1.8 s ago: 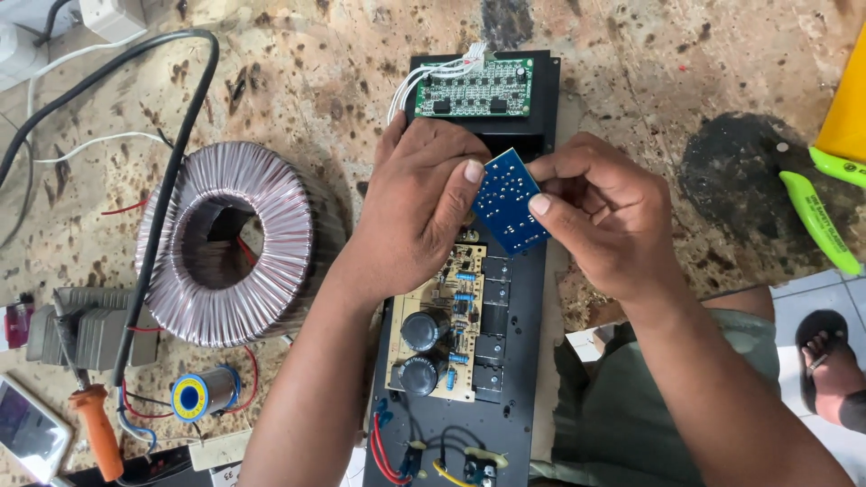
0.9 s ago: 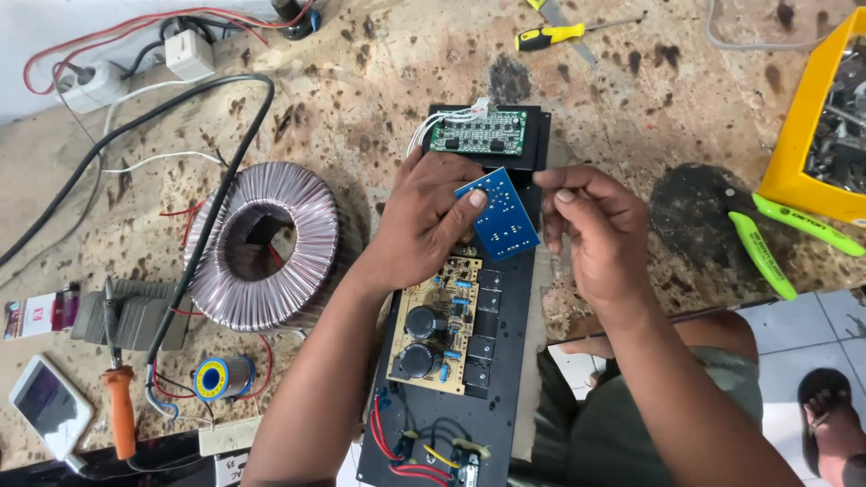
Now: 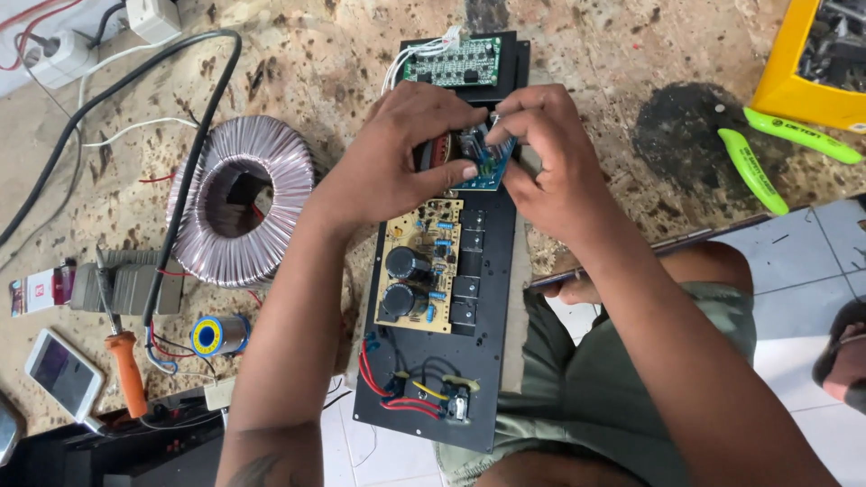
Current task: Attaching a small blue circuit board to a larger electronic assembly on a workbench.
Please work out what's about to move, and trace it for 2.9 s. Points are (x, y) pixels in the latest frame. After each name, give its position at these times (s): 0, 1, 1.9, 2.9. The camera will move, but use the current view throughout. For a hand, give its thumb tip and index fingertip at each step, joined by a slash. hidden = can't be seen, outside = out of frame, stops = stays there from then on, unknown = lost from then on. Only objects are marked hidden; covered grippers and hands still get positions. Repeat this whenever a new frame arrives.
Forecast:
left hand: (479, 172)/(485, 115) (475, 148)/(472, 123) stops
right hand: (515, 154)/(497, 141) (507, 200)/(519, 132) (535, 164)/(531, 143) (524, 172)/(530, 138)

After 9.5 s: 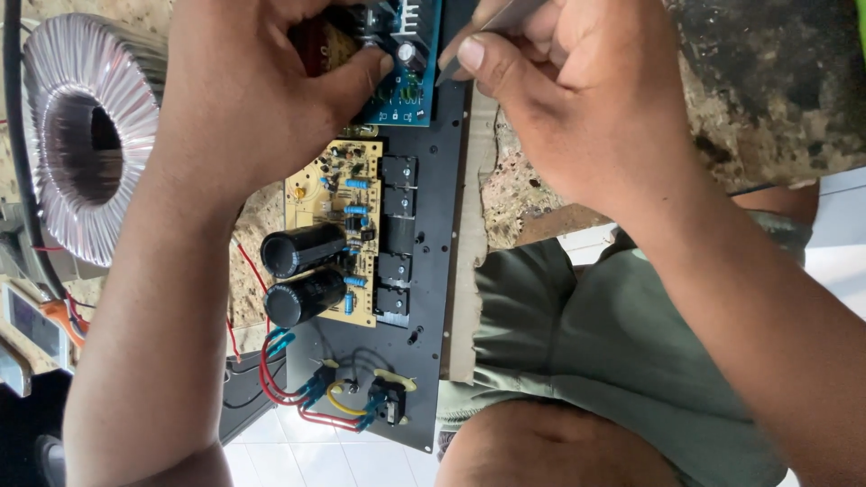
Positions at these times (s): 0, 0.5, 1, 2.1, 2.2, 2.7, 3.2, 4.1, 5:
yellow-handled metal blade: (498, 23) (493, 24) (502, 20) (508, 14) (505, 17) (503, 21) (508, 15) (505, 24) (558, 9)
left hand: (383, 57)/(350, 29) (378, 61)/(325, 54) (379, 57)/(358, 30) (380, 55)/(384, 18) (380, 56)/(379, 15) (378, 54)/(385, 8) (379, 57)/(381, 18) (380, 55)/(375, 15) (381, 53)/(377, 1)
right hand: (468, 41)/(481, 30) (463, 44)/(480, 36) (464, 41)/(466, 41) (451, 55)/(471, 88) (453, 56)/(474, 81) (448, 65)/(459, 71) (441, 70)/(460, 43) (443, 71)/(460, 64) (455, 79)/(453, 73)

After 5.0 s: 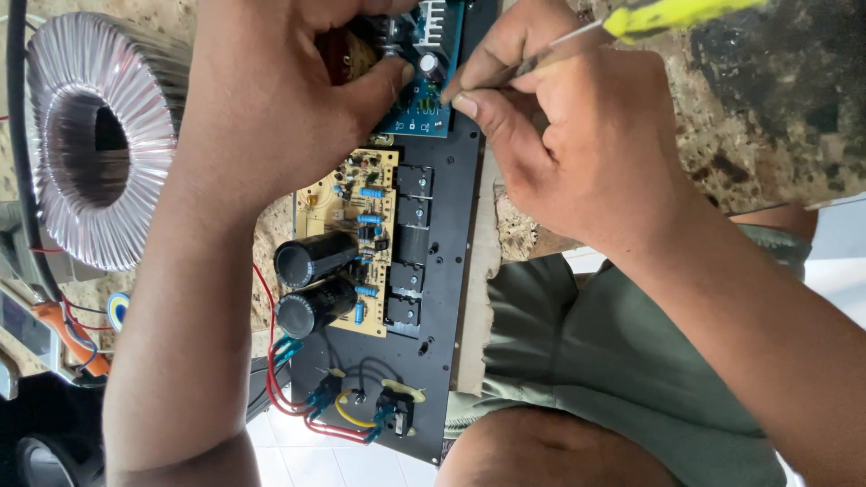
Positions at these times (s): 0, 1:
small blue circuit board: (422, 70) (353, 438)
right hand: (477, 89)/(475, 83) (630, 242)/(718, 142)

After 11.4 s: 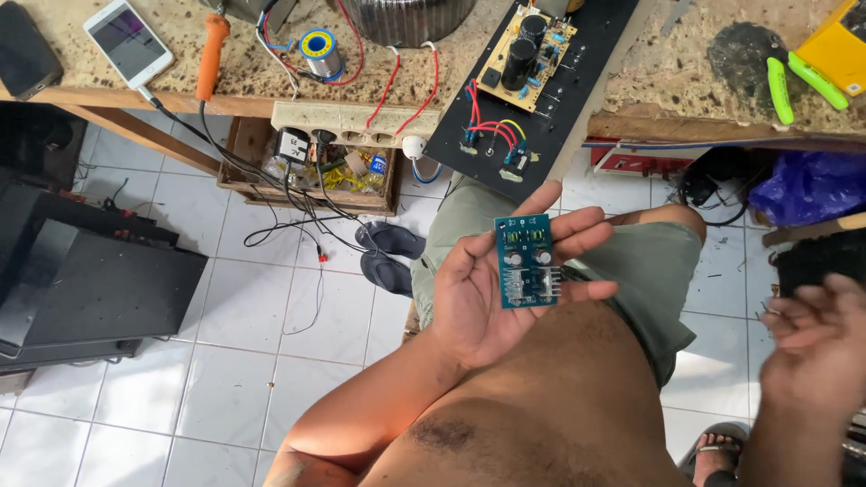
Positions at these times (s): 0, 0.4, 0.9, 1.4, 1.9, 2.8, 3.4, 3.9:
small blue circuit board: (526, 261) (514, 249) (519, 245) (536, 247) (533, 257) (614, 289) (632, 296) (621, 295)
left hand: (495, 232)/(559, 186) (486, 218)/(536, 182) (498, 224)/(511, 196) (520, 231)/(527, 186) (505, 225)/(556, 191) (610, 279)/(618, 226) (623, 298)/(636, 226) (609, 293)/(621, 234)
right hand: (845, 298)/(831, 280) (671, 356)/(667, 354) (651, 384)/(646, 385) (648, 379)/(643, 378) (640, 355)/(632, 336) (643, 317)/(584, 277) (653, 303)/(589, 296) (646, 310)/(584, 280)

